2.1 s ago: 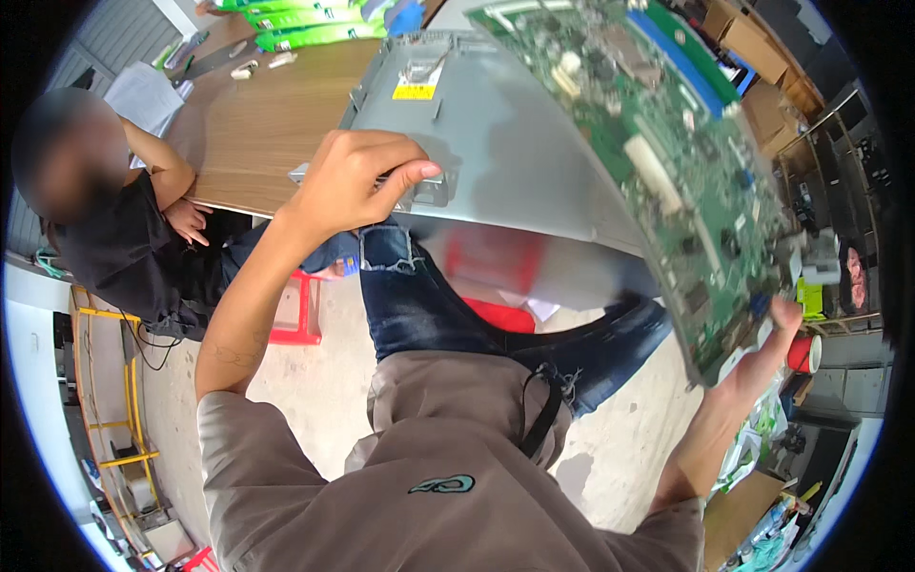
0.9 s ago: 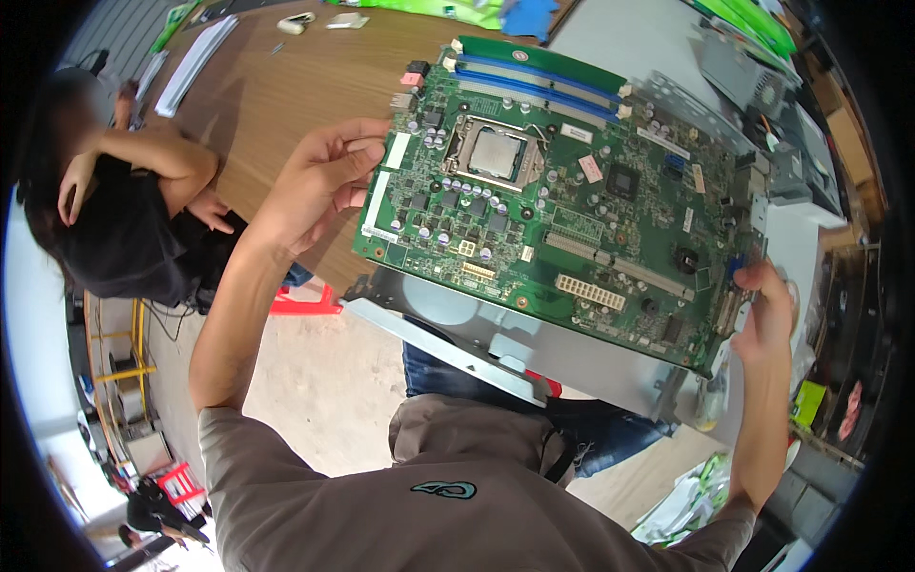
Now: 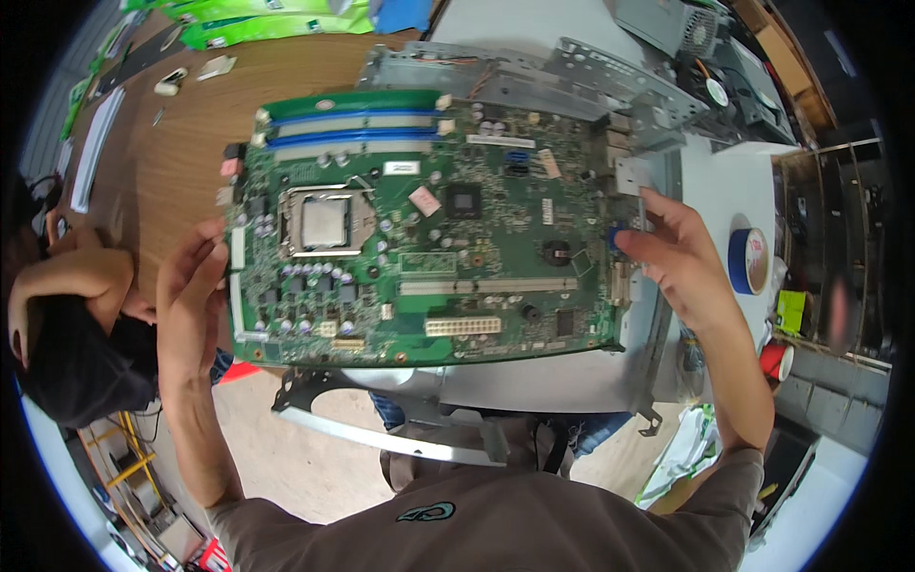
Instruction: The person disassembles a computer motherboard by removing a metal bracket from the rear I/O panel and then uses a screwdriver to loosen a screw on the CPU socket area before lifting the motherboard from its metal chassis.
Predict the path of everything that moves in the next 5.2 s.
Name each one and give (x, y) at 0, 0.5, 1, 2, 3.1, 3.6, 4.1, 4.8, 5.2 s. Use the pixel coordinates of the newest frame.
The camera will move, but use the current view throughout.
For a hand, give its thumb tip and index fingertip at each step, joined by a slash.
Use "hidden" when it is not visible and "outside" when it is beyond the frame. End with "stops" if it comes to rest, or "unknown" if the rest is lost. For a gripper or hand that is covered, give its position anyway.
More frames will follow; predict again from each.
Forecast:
left hand: (220, 245)/(233, 218) (218, 241)/(237, 233) (198, 247)/(216, 238) (239, 321)/(211, 242) (248, 310)/(199, 228) (250, 302)/(218, 242) (193, 274)/(204, 258) (195, 285)/(200, 264) (194, 294)/(197, 274)
right hand: (628, 245)/(612, 200) (627, 248)/(634, 200) (630, 242)/(646, 206) (626, 276)/(653, 236) (618, 303)/(640, 260) (619, 285)/(641, 250) (598, 187)/(634, 168) (599, 196)/(644, 166) (605, 198)/(648, 170)

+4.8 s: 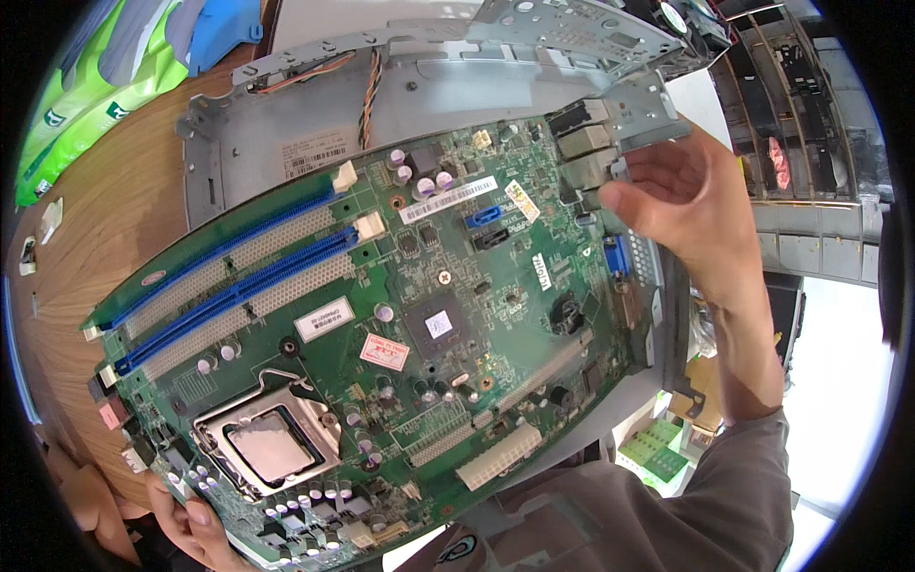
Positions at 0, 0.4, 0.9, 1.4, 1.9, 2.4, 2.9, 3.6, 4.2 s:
green motherboard on metal tray: (400, 357) (403, 354) (349, 385) (370, 352) (339, 389) (278, 404) (250, 407) (204, 501) (212, 501)
left hand: (179, 503)/(161, 463) (187, 514)/(167, 475) (163, 466)/(159, 399) (189, 453)/(163, 393) (105, 371)/(147, 325) (161, 353)/(166, 315) (141, 356)/(145, 324) (204, 442)/(146, 398) (199, 456)/(139, 411)
right hand: (600, 194)/(625, 122) (601, 189)/(626, 124) (657, 124)/(664, 49) (640, 81)/(604, 72) outside (100, 263)/(128, 227) (115, 234)/(142, 201) (36, 315)/(57, 268) unknown

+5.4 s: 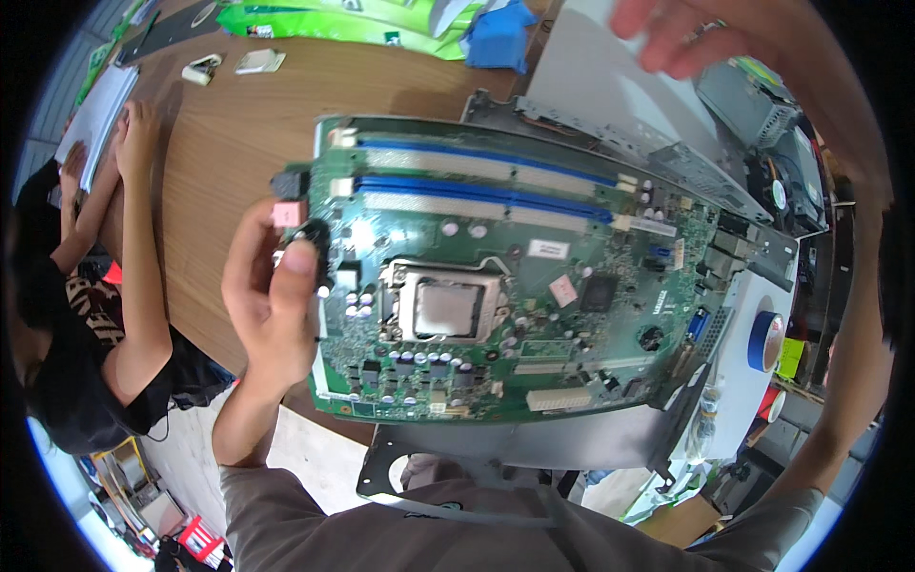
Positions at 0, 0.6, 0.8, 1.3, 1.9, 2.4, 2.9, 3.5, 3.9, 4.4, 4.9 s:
green motherboard on metal tray: (536, 300) (591, 326) (569, 326) (540, 319) (551, 301) (563, 269) (559, 286) (624, 326) (677, 362) (631, 406) (594, 404)
left hand: (295, 252)/(294, 209) (260, 322)/(247, 243) (274, 320)/(253, 242) (304, 295)/(295, 229) (282, 222)/(331, 206) (321, 187)/(358, 171) (335, 192)/(360, 168) (227, 242)/(264, 190) (204, 354)/(229, 252) (237, 390)/(234, 298) (276, 422)/(252, 329)
right hand: outside (840, 348)/(794, 263) (823, 356)/(788, 260) (823, 321)/(801, 238) (822, 279)/(801, 219) (794, 227)/(768, 183) (786, 222)/(757, 186) (826, 303)/(812, 243) (824, 401)/(829, 296) (807, 432)/(833, 338) (817, 422)/(836, 344)

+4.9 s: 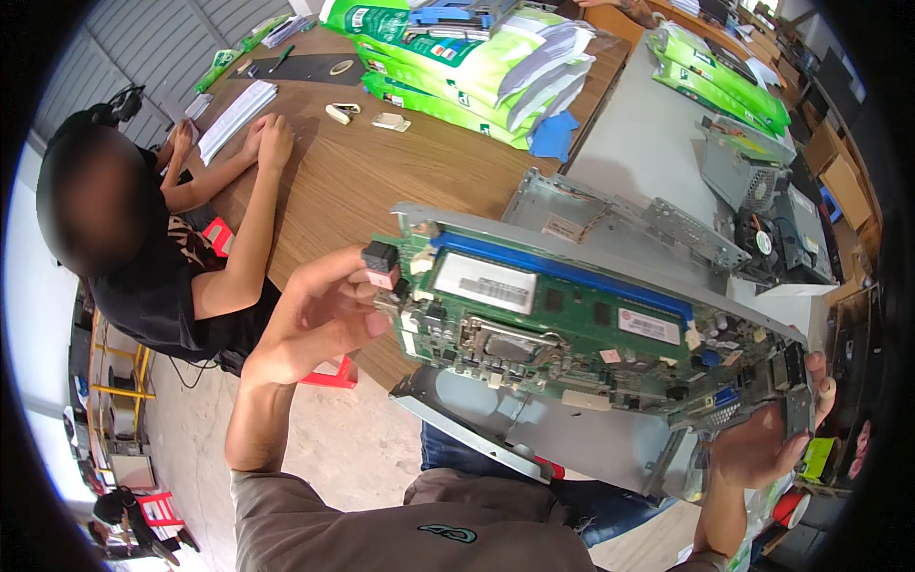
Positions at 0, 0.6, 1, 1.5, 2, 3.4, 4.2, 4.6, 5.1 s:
green motherboard on metal tray: (593, 346) (592, 340) (591, 330) (616, 339) (623, 340) (618, 334) (617, 336) (578, 310) (573, 308)
left hand: (370, 333)/(395, 255) (388, 344)/(408, 275) (359, 349)/(403, 251) (324, 348)/(356, 248) (301, 318)/(316, 243) (379, 331)/(371, 241) (401, 290)/(398, 240) (440, 304)/(435, 261) (442, 316)/(432, 271)
right hand: (810, 441)/(826, 372) (811, 449)/(834, 383) (828, 392)/(838, 336) (813, 395)/(826, 328) (805, 414)/(824, 336) (819, 367)/(827, 304) (813, 405)/(814, 350) (810, 301)/(797, 259) (816, 314)/(808, 270)

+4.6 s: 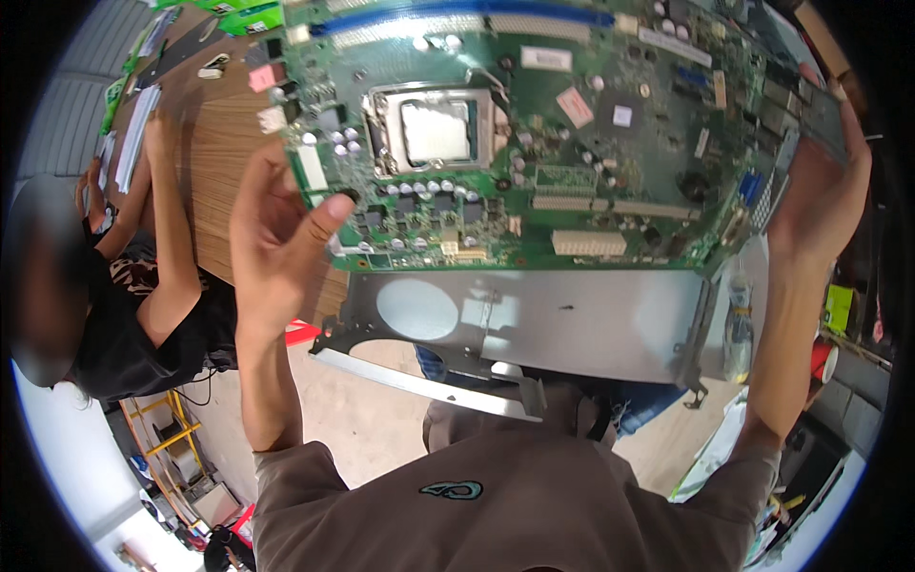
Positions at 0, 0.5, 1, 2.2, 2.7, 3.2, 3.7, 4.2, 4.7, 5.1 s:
green motherboard on metal tray: (543, 136) (535, 134) (542, 147) (505, 245) (521, 343) (569, 53) hidden outside (554, 391) (492, 449)
left hand: (344, 195)/(321, 142) (351, 210)/(321, 156) (347, 237)/(304, 181) (330, 305)/(290, 278) (343, 319)/(325, 310) (155, 208)/(179, 143) unknown

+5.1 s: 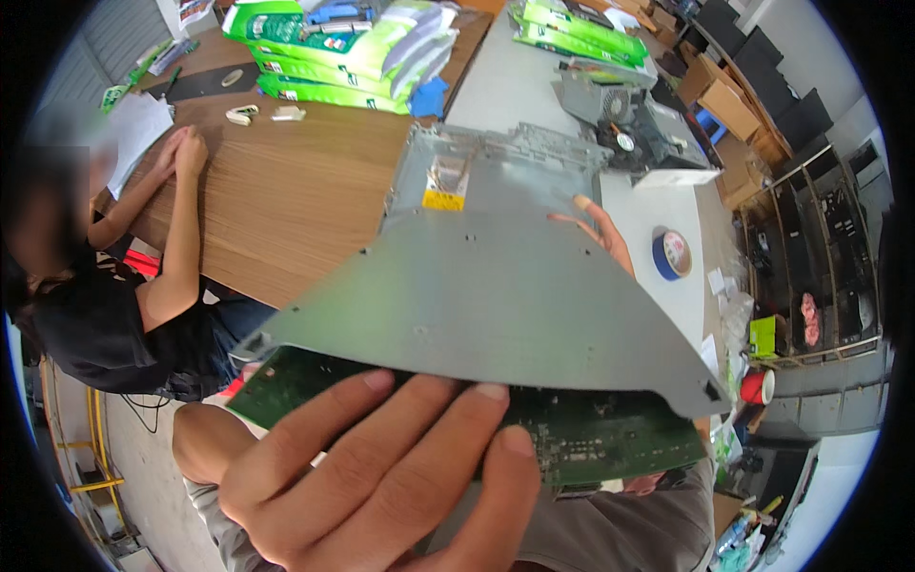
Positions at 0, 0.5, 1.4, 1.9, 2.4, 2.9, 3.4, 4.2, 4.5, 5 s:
green motherboard on metal tray: (486, 322) (495, 340) (485, 367) (484, 364) (492, 374) (500, 350) (518, 217) (443, 214) (451, 237) (404, 256)
left hand: (515, 453)/(517, 439) (490, 446)/(529, 389) (534, 520)/(554, 486) (552, 537)/(597, 498) (574, 490)/(594, 442) (547, 485)/(567, 456) (365, 267)/(434, 188) (310, 195)/(325, 174) (351, 187)/(356, 174) (329, 193)/(337, 181)
right hand: (571, 254)/(580, 202) (577, 250)/(583, 201) (585, 244)/(584, 205) (593, 239)/(590, 203) (583, 252)/(587, 205) (578, 249)/(589, 204) (568, 240)/(578, 195) (625, 172)/(596, 152) (618, 223)/(603, 185) (618, 225)/(600, 179)

